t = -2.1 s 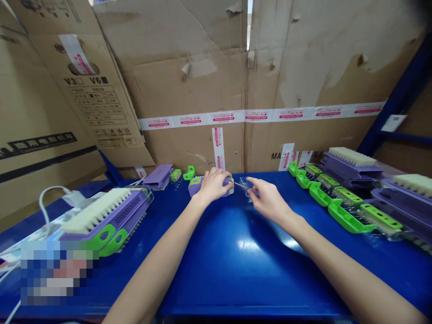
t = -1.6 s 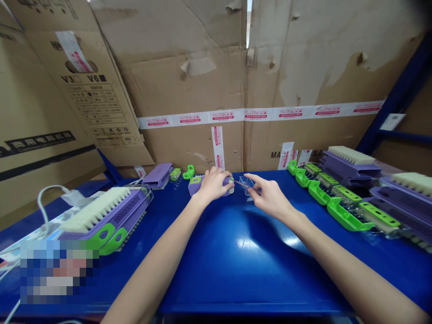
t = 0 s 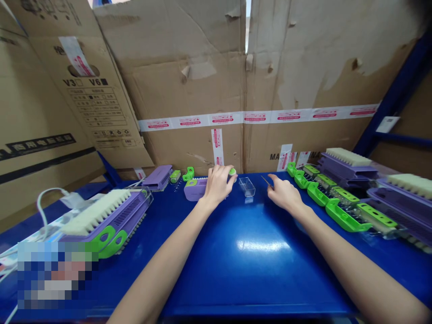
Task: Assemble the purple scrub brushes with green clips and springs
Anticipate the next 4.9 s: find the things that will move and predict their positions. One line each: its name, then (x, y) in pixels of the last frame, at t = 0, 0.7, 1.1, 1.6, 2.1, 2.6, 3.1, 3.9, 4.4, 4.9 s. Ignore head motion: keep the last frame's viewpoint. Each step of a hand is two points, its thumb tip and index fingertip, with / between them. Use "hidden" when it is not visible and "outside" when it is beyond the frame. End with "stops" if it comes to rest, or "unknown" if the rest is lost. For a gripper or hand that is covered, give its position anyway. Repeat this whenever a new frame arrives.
purple scrub brush body: (200, 189) (200, 189) (200, 189) (200, 189) (200, 189) (212, 189) (223, 186) (226, 193) (227, 192) (229, 195)
black screwdriver: (269, 184) (268, 186) (269, 186) (267, 186) (268, 188) hidden hidden hidden (275, 192) (275, 192)
clear plastic cover: (247, 188) (247, 188) (247, 188) (247, 188) (247, 188) (247, 188) (261, 187) (264, 187) stops
small cream roller with green ends: (232, 172) hidden hidden (251, 197) (247, 195) (247, 195) (261, 185) (263, 185) stops
green end clip: (191, 184) (191, 184) (191, 184) (191, 184) (191, 184) hidden hidden hidden (214, 201) hidden
left hand: (236, 176)/(234, 169) (253, 179)/(246, 180) (261, 190)/(251, 179) (259, 206)/(251, 186) (236, 187)/(236, 177) (216, 193)/(208, 178) (220, 193)/(217, 175) (226, 205)/(221, 175) (216, 206)/(217, 178) (216, 208)/(222, 187)
right hand: (271, 187)/(270, 176) (272, 190)/(270, 178) (272, 190)/(270, 178) (272, 191)/(269, 179) (271, 191)/(270, 180) (248, 191)/(251, 176) (260, 190)/(260, 176) (240, 198)/(243, 179) (237, 203)/(238, 175) (238, 206)/(234, 176)

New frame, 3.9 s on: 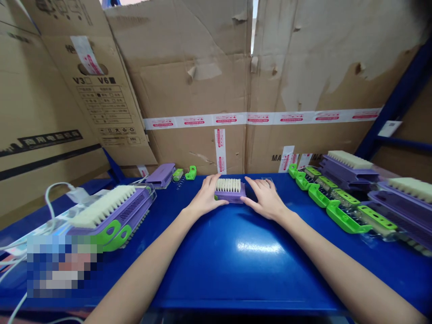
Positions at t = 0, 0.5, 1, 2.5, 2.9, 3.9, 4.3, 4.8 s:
purple scrub brush body: (229, 191) (230, 191) (232, 193) (242, 183) (247, 178) (240, 190) stops
green end clip: hidden (216, 199) hidden (214, 191) (211, 191) stops
left hand: (228, 204)/(224, 174) (218, 204)/(220, 177) (218, 206)/(224, 186) (221, 195)/(225, 186) (215, 180)/(216, 177) (221, 179)/(218, 176) (224, 188)/(223, 181) (214, 171)/(214, 183)
right hand: (243, 197)/(245, 178) (239, 202)/(240, 175) (240, 205)/(237, 175) (258, 188)/(251, 170) (256, 187)/(260, 162) (256, 178)/(252, 173) (256, 176)/(254, 172) (249, 183)/(249, 169)

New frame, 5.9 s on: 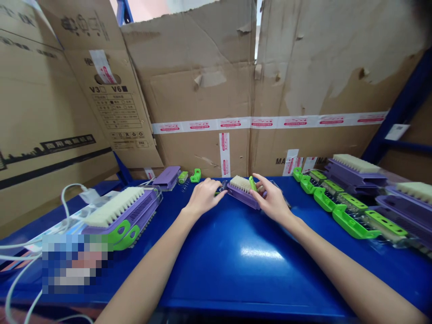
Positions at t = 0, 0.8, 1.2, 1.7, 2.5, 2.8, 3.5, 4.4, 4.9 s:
clear plastic cover: hidden hidden hidden (270, 191) hidden hidden hidden hidden (267, 180)
flat green slotted plate: (252, 184) (246, 186) (264, 174) (274, 181) hidden hidden hidden (268, 181) (267, 177)
left hand: (225, 191)/(221, 190) (225, 194)/(224, 199) (218, 189)/(221, 189) (218, 190)/(222, 189) (218, 191)/(222, 190) stops
right hand: (251, 190)/(252, 175) (245, 193)/(246, 176) (262, 180)/(263, 168) (275, 180)/(280, 167) (261, 190)/(256, 180) (265, 189)/(258, 180) (263, 194)/(258, 183) (270, 183)/(271, 186) (267, 182)/(267, 172)

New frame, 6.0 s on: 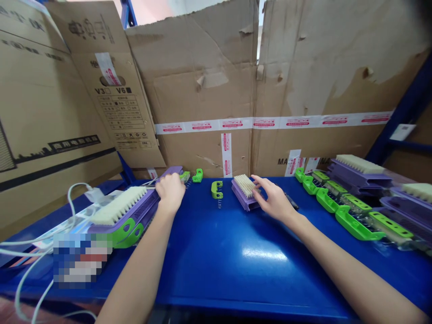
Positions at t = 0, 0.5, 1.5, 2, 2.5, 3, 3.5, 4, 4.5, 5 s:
green end clip: (217, 190) (217, 190) (217, 190) (218, 190) (207, 186) (205, 184) hidden hidden hidden (193, 184)
left hand: (181, 181)/(176, 181) (182, 184)/(179, 184) (180, 188)/(180, 187) (216, 197)/(218, 190) (211, 194)/(205, 190) (206, 193)/(209, 192) (198, 193)/(199, 190) (197, 191)/(198, 186) (205, 184)/(204, 181) (216, 188)/(212, 188)
right hand: (254, 191)/(250, 176) (254, 190)/(250, 176) (255, 191)/(250, 177) (255, 190)/(251, 176) (256, 190)/(251, 176) (255, 190)/(251, 177) (255, 190)/(251, 176) (256, 190)/(251, 176) (253, 191)/(250, 178) (243, 203)/(251, 181)

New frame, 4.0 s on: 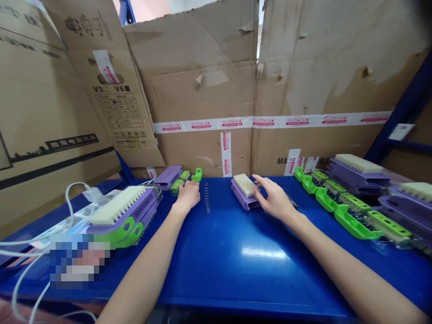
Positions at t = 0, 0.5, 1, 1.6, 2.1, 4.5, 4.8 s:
purple scrub brush body: (245, 192) (245, 192) (245, 190) (239, 191) (240, 184) (166, 168) (166, 168)
left hand: (197, 191)/(198, 186) (205, 183)/(204, 180) (216, 188)/(212, 188) (243, 195)/(226, 178) (241, 191)/(232, 171) (164, 180)/(148, 167) (146, 203)/(140, 186)
right hand: (256, 189)/(251, 176) (253, 191)/(250, 177) (243, 202)/(251, 180) (254, 187)/(254, 178) (259, 188)/(260, 179) (256, 190)/(257, 181) (255, 191)/(257, 181)

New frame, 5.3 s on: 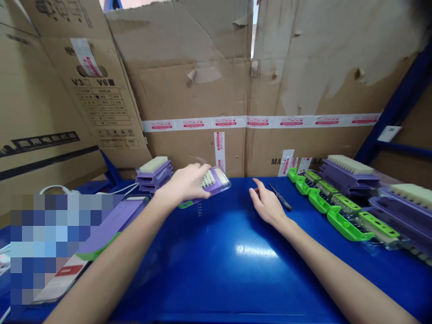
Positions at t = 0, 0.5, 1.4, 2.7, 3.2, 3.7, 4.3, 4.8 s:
purple scrub brush with green clip: (205, 186) (245, 207) (240, 207) (241, 208) (242, 204) (234, 197) (234, 194) (233, 193)
left hand: (210, 195)/(212, 169) (257, 216)/(251, 193) (181, 174)/(176, 170) (190, 168)/(185, 170) (253, 221)/(245, 192) (234, 210)/(235, 179) (233, 202)/(233, 182) (229, 199)/(228, 181)
right hand: (251, 189)/(252, 179) (264, 180)/(261, 176) (254, 188)/(250, 182) (255, 189)/(250, 180) (250, 189)/(247, 183) (247, 209)/(240, 181) (250, 201)/(234, 180) (243, 204)/(240, 175)

